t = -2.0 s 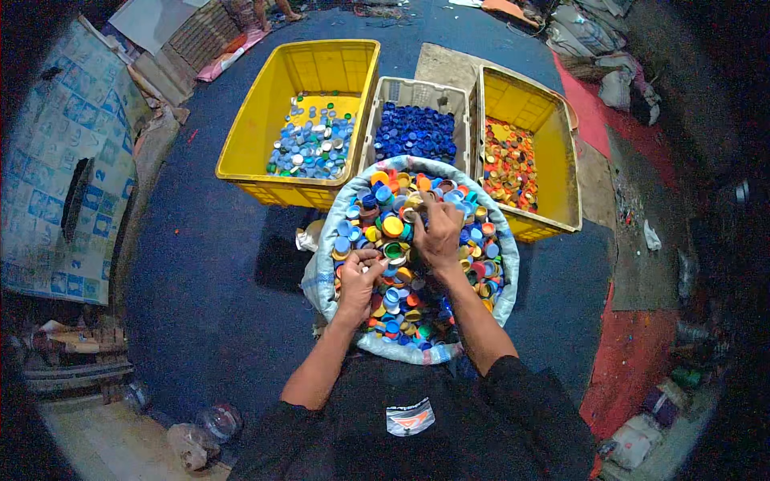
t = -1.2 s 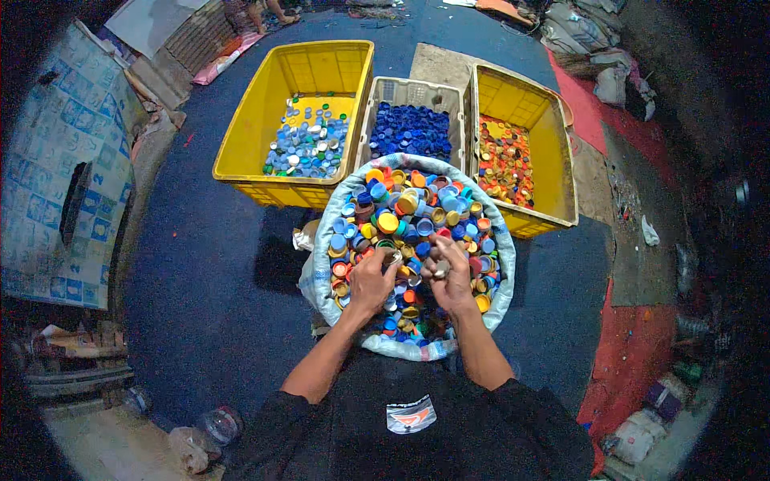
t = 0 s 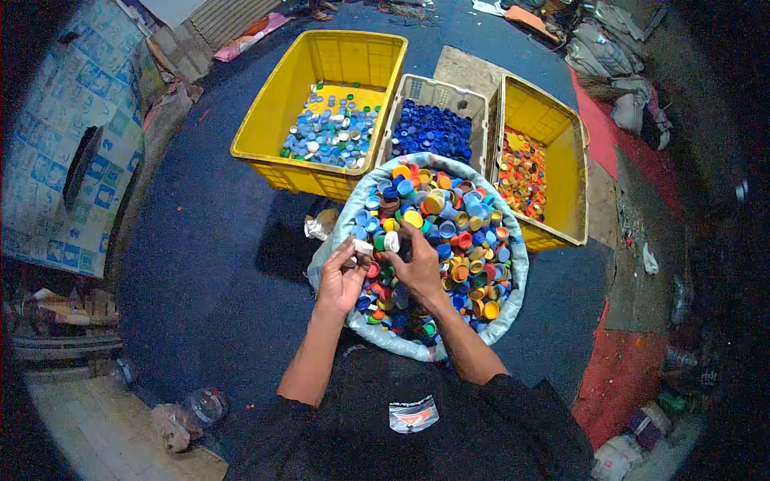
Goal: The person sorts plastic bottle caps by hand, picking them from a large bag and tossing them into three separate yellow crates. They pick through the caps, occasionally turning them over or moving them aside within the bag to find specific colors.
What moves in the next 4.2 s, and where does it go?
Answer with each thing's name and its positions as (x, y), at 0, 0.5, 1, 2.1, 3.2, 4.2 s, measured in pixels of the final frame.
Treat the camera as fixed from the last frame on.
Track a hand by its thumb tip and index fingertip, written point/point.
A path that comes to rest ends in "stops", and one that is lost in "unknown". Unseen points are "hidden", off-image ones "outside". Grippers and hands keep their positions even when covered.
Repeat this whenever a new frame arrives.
white bottle caps: (392, 242) (427, 255) (422, 262) (360, 141) hidden hidden
white bottle caps: (359, 251) (362, 253) (367, 252) (336, 139) hidden hidden
yellow and orange bottle caps: (413, 219) (413, 219) (413, 219) (413, 219) (413, 219) (386, 218)
left hand: (348, 247)/(354, 237) (369, 253)/(351, 236) (382, 260)/(360, 236) (330, 144)/(335, 136) (411, 233)/(397, 199) (381, 224)/(378, 201)
right hand: (386, 254)/(403, 222) (439, 244)/(421, 230) (437, 262)/(418, 239) (361, 143)/(357, 143) (454, 283)/(456, 265) (449, 247)/(460, 228)

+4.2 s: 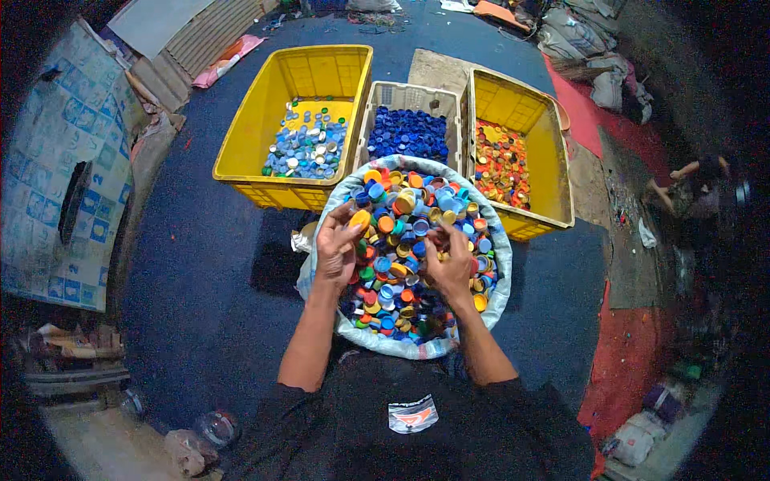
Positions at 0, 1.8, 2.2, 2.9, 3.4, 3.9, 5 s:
yellow and orange bottle caps: (360, 221) hidden (366, 224) (355, 279) (382, 286) (386, 272) hidden
yellow bottle caps: (443, 255) hidden hidden (403, 266) (408, 262) (438, 259) hidden
left hand: (356, 228)/(352, 206) (388, 236)/(390, 209) (378, 230)/(372, 212) (349, 257)/(358, 252) (390, 255)/(398, 255) (382, 255)/(394, 242) (449, 138)/(453, 136)
right hand: (428, 243)/(437, 223) (423, 271)/(422, 266) (407, 279)/(416, 261) (409, 265)/(419, 249) (399, 269)/(406, 246) (447, 258)/(431, 236) (524, 208)/(523, 206)

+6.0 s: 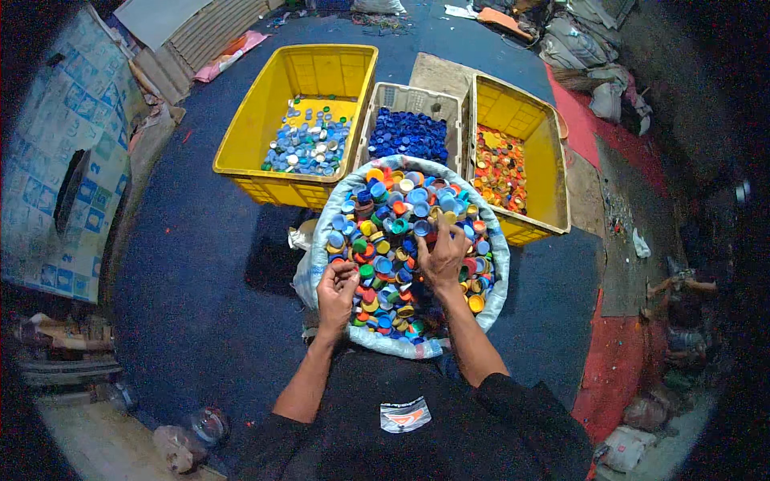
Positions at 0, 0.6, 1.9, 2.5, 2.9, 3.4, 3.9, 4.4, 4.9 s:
light blue bottle caps: hidden hidden (322, 269) (310, 273) (309, 256) (307, 235) (305, 215) hidden hidden
light blue bottle caps: hidden hidden hidden hidden (406, 270) (401, 280) (366, 231) hidden hidden
left hand: (356, 274)/(353, 267) (381, 280)/(372, 250) (316, 263)/(323, 252) (325, 263)/(321, 264) (335, 251)/(320, 233) (347, 242)/(329, 223) (293, 203)/(304, 203) (272, 160)/(282, 155) (344, 235)/(317, 200)
right hand: (422, 240)/(442, 211) (429, 244)/(446, 222) (391, 278)/(400, 252) (382, 274)/(389, 242) (411, 263)/(400, 249) (410, 271)/(396, 258) (369, 236)/(356, 211) (349, 150)/(348, 144) (396, 277)/(393, 258)

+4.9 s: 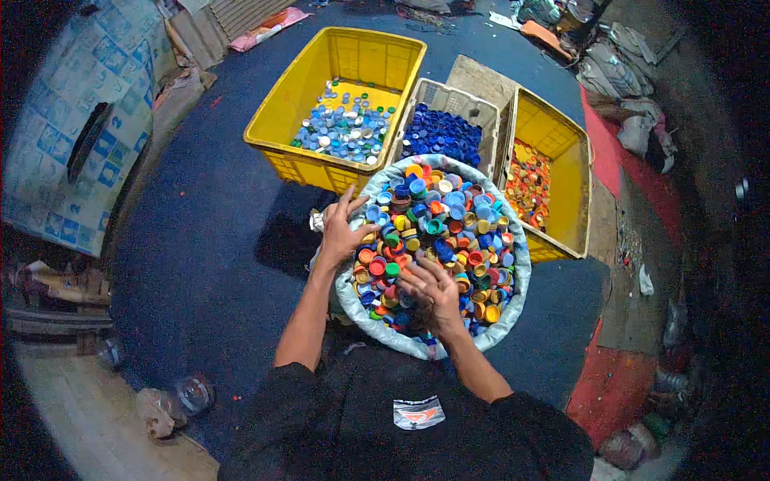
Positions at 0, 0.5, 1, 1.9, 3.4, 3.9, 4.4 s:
light blue bottle caps: hidden hidden hidden hidden (360, 211) (384, 253) (399, 251)
left hand: (376, 226)/(353, 186) (377, 222)/(360, 185) (370, 214)/(356, 192) (339, 224)/(339, 220) (386, 205)/(379, 204) (397, 244)/(394, 235) (402, 234)/(407, 230)
right hand: (425, 277)/(422, 257) (430, 276)/(425, 257) (411, 270)/(416, 251) (381, 231)/(401, 202) (483, 223)/(501, 219) (473, 214)/(493, 212) (504, 233)/(500, 222)

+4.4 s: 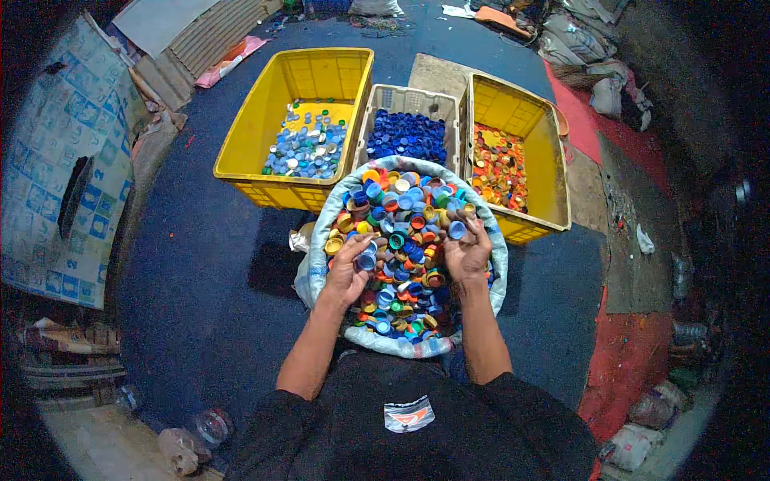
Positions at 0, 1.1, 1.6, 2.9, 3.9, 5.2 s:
light blue bottle caps: (366, 256) (355, 250) (324, 208) hidden hidden hidden
light blue bottle caps: (458, 228) (405, 202) (361, 199) hidden hidden hidden
left hand: (366, 240)/(371, 235) (337, 237)/(355, 230) (322, 218)/(328, 196) (364, 250)/(336, 235) (335, 245)/(334, 236) (404, 248)/(375, 234)
right hand: (468, 219)/(464, 209) (398, 205)/(413, 179) (373, 199)/(356, 187) (430, 272)/(432, 252) (386, 282)/(398, 258) (456, 264)/(439, 257)

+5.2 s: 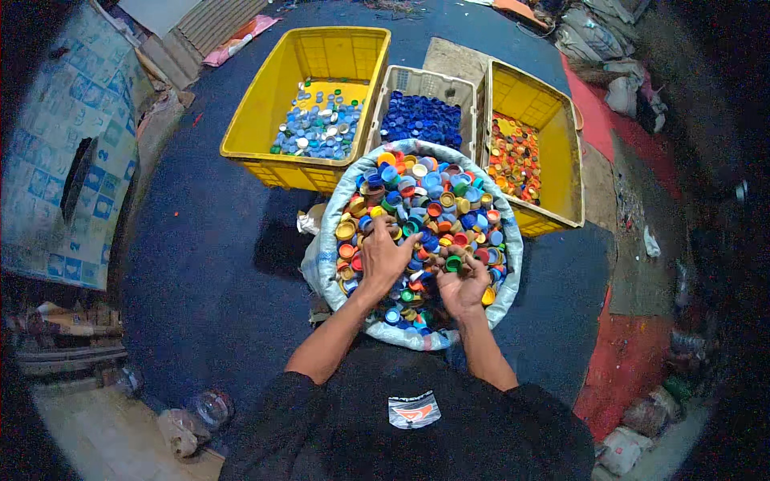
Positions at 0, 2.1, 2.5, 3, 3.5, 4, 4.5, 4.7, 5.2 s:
green bottle caps: hidden (364, 244) (343, 204) hidden hidden hidden hidden hidden hidden
green bottle caps: (454, 263) (459, 203) (394, 191) hidden hidden hidden hidden hidden hidden
left hand: (418, 236)/(389, 220) (345, 233)/(366, 222) (334, 207)/(344, 188) (309, 145)/(312, 139) (358, 223)/(347, 206) (373, 233)/(361, 210) (353, 228)/(348, 216) (330, 233)/(341, 226) (328, 247)/(338, 243)
right hand: (471, 256)/(453, 247) (466, 193)/(457, 187) (401, 197)/(391, 181) (351, 137)/(343, 125) (420, 197)/(413, 181) (427, 269)/(426, 247) (414, 256)/(420, 236) (398, 223)/(414, 197) (368, 196)/(396, 167)

